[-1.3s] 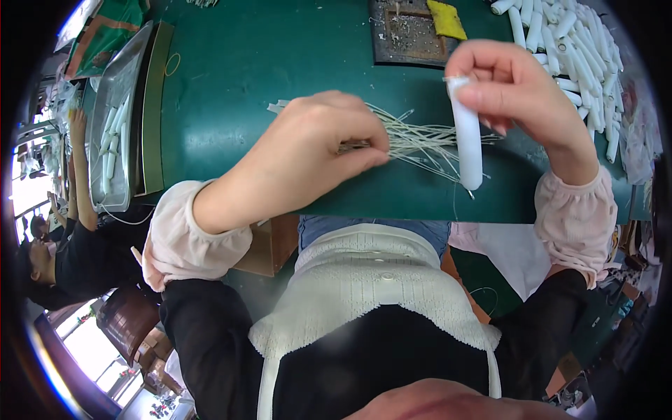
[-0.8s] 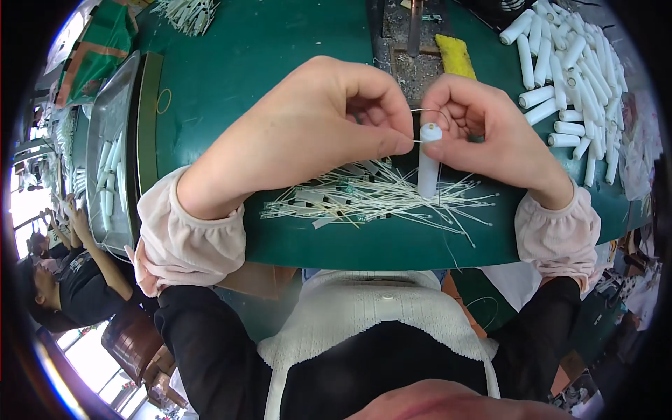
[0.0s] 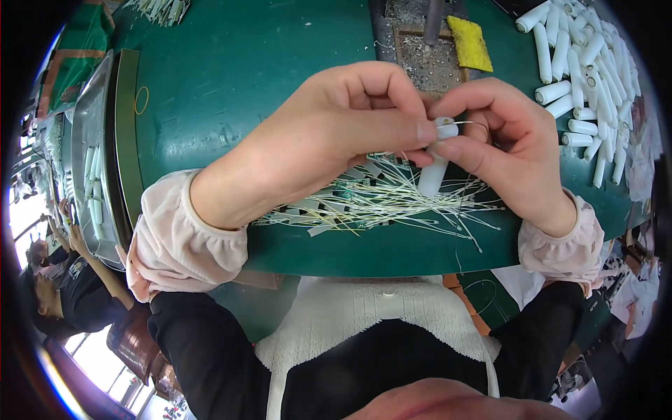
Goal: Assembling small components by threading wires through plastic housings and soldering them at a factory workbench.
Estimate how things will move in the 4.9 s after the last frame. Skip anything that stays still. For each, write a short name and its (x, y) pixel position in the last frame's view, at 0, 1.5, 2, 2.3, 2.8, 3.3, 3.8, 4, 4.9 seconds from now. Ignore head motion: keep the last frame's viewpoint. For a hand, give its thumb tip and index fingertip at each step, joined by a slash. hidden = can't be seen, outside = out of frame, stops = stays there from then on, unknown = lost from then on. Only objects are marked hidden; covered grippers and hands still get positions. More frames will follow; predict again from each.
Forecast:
white plastic tube housing: (436, 163) (428, 110) (432, 136) (432, 152) (427, 154) (424, 160) (422, 153) (419, 146) (415, 135)
small green circuit board with wire leads: hidden (387, 103) (398, 133) (398, 151) (390, 150) (383, 148) (367, 140) (367, 128) (348, 87)
thin solder wire: (478, 125) (463, 141) (467, 154) (475, 109) (474, 109) (458, 121) (455, 111) (451, 104) (448, 91)
left hand: (421, 127)/(419, 126) (390, 49)/(400, 51) (421, 86)/(418, 93) (421, 113)/(422, 112) (413, 122)/(413, 115) (395, 121)/(396, 118) (386, 104)/(393, 86) (383, 101)/(387, 80) (403, 88)/(403, 92)
right hand: (445, 151)/(441, 112) (475, 65)/(461, 61) (468, 98)/(456, 71) (448, 148)/(436, 98) (440, 153)/(433, 99) (442, 170)/(433, 122) (440, 159)/(433, 110) (434, 149)/(436, 105) (422, 111)/(433, 78)

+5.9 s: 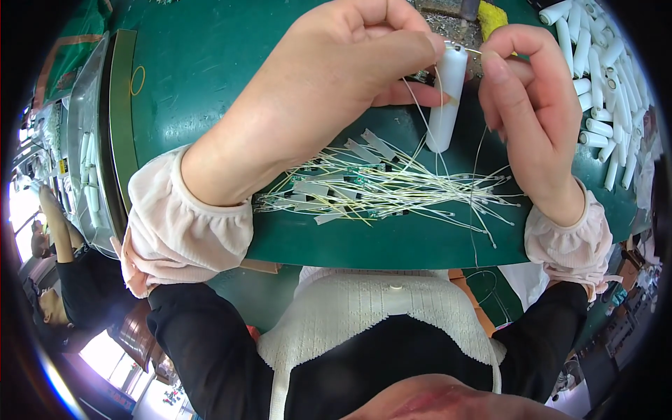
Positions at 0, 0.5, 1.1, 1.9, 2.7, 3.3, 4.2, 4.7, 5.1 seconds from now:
white plastic tube housing: (446, 98) (454, 93) (458, 101) (458, 93) (455, 99) (454, 135) (456, 165) (475, 181) (450, 177)
small green circuit board with wire leads: (420, 76) (426, 66) (427, 67) (427, 68) (411, 82) (399, 93) (456, 92) (479, 138) (470, 121)
thin solder wire: (482, 142) (483, 140) (488, 144) (480, 142) (481, 147) (507, 109) (495, 163) (522, 129) (520, 118)
left hand: (425, 34)/(421, 39) (428, 19)/(428, 26) (436, 44)/(431, 47) (435, 12)/(435, 27) (435, 33)/(432, 42) (466, 101)/(452, 97) (439, 110)/(441, 94) (462, 153)/(463, 130) (437, 130)/(446, 109)
right hand: (497, 64)/(485, 50) (500, 56)/(485, 41) (488, 70)/(484, 47) (489, 58)/(494, 51) (472, 82)/(482, 55) (470, 136)/(466, 85) (461, 188)/(483, 144) (502, 136)/(492, 113) (491, 125)/(501, 121)

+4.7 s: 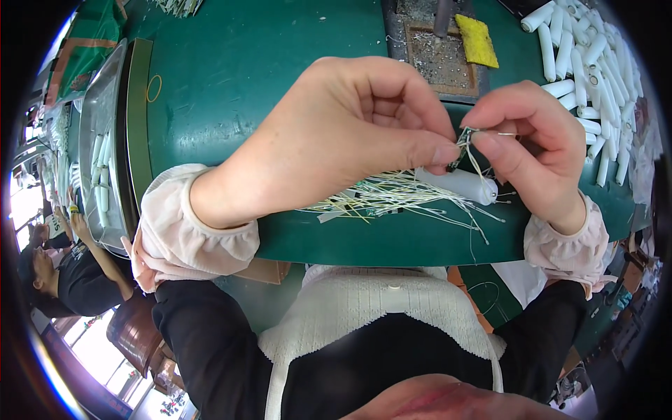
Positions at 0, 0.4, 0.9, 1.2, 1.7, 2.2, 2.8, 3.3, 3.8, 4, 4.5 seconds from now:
white plastic tube housing: (459, 184) (438, 180) (425, 159) (417, 147) (419, 148) (420, 148) (420, 127) (420, 123) (412, 175) (422, 159) (371, 197)
small green circuit board with wire leads: (462, 144) (455, 128) (447, 113) (441, 104) (445, 95) (446, 86) (448, 54) (449, 49) (448, 118) (487, 66) (436, 69)
thin solder wire: (504, 133) (504, 124) (517, 133) (472, 159) (472, 157) (473, 154) (472, 148) (473, 147) (471, 231) (480, 229) (496, 178)
bunch of white wires with small boards: (384, 193) (384, 193) (384, 193) (384, 193) (384, 193) (384, 193) (384, 193) (384, 193) (384, 193) (371, 175) (372, 187)
left hand: (445, 158)/(447, 137) (425, 138)/(432, 118) (432, 180)/(441, 179) (404, 111)/(410, 102) (436, 116)/(429, 115) (428, 119)/(427, 114) (432, 62)/(427, 59) (431, 57)/(424, 57) (415, 141)/(408, 124) (437, 48)/(393, 38) (357, 146)/(321, 130)
right hand: (485, 141)/(474, 120) (476, 132)/(486, 127) (479, 126)/(491, 125) (456, 103)/(464, 111) (467, 92)/(462, 94) (467, 85)/(462, 86) (490, 68)/(477, 66) (496, 65)/(482, 63) (467, 167)/(466, 143) (463, 172)/(463, 146) (488, 123)/(490, 122)

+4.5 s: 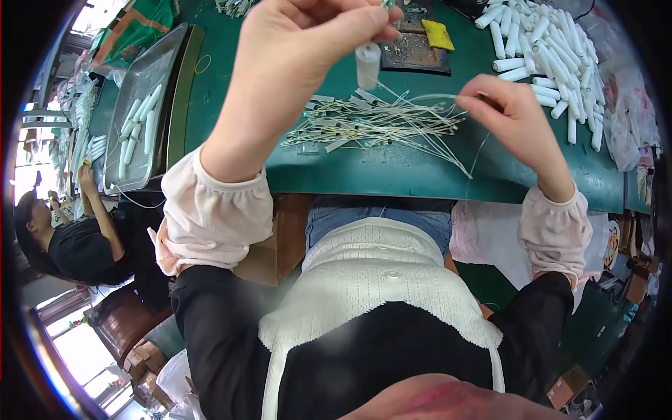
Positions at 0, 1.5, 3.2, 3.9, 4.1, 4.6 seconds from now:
white plastic tube housing: (368, 65) (356, 78) (382, 58) (352, 75) (366, 86) hidden
small green circuit board with wire leads: (387, 4) (340, 18) hidden (396, 61) (407, 78) (422, 97)
thin solder wire: (480, 150) (468, 169) (473, 167) (460, 167) (462, 163) (460, 146)
bunch of white wires with small boards: (373, 124) (395, 125) (380, 116) (393, 111) (401, 111) (413, 111)
left hand: (361, 31)/(346, 30) (339, 31)/(333, 35) outside/(314, 3) (387, 74)/(380, 69) (405, 92)/(398, 87) (416, 103)/(412, 93)
right hand: (468, 103)/(470, 105) (443, 111)/(439, 107) (446, 121)/(442, 112) (445, 110)/(435, 126) (446, 105)/(439, 124) (448, 92)/(441, 99)

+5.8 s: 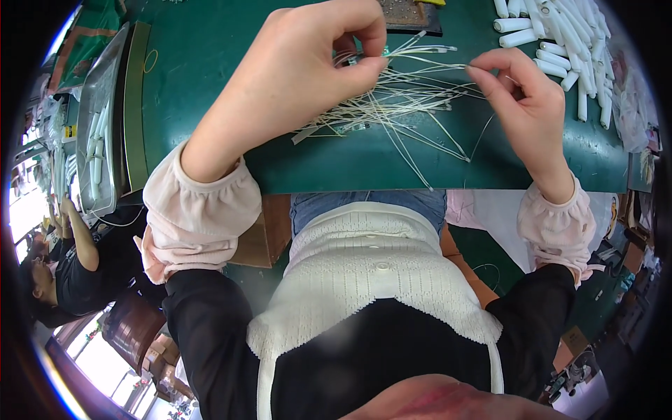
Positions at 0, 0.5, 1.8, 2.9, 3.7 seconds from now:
white plastic tube housing: hidden hidden (285, 88) (252, 142) (337, 31)
small green circuit board with wire leads: (384, 52) (357, 9) hidden hidden hidden
thin solder wire: (483, 133) (484, 141) (464, 154) (466, 144) (468, 171)
bunch of white wires with small boards: (383, 102) (354, 92) (347, 101) (351, 123) (353, 115)
left hand: (379, 58)/(368, 46) (349, 35)/(331, 25) outside (232, 17)/(228, 4) unknown
right hand: (478, 74)/(480, 65) (471, 79)/(473, 73) (449, 90)/(441, 82) (451, 79)/(444, 88) (433, 84)/(427, 66)

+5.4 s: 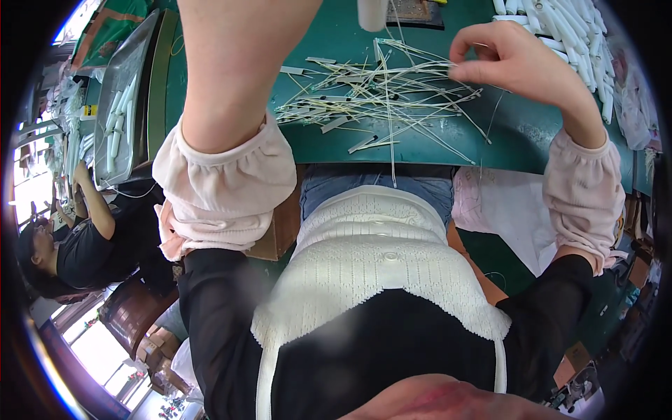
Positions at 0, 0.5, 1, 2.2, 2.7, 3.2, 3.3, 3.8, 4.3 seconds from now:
white plastic tube housing: (372, 12) (390, 10) (399, 4) (334, 42) outside (453, 7) (452, 17) (523, 50) (519, 59)
thin solder wire: (495, 110) (496, 115) (498, 119) (490, 96) (466, 123) (504, 108) (510, 113) (523, 137) (534, 139)
bunch of white wires with small boards: (378, 94) (375, 93) (379, 90) (382, 71) stops
right hand: (461, 70)/(467, 68) (464, 43)/(467, 33) (470, 46)/(472, 39) (457, 36)/outside (429, 44)/(420, 15) (500, 37)/(495, 31) (505, 46)/(501, 44) (526, 84)/(524, 87) (522, 93)/(522, 97)

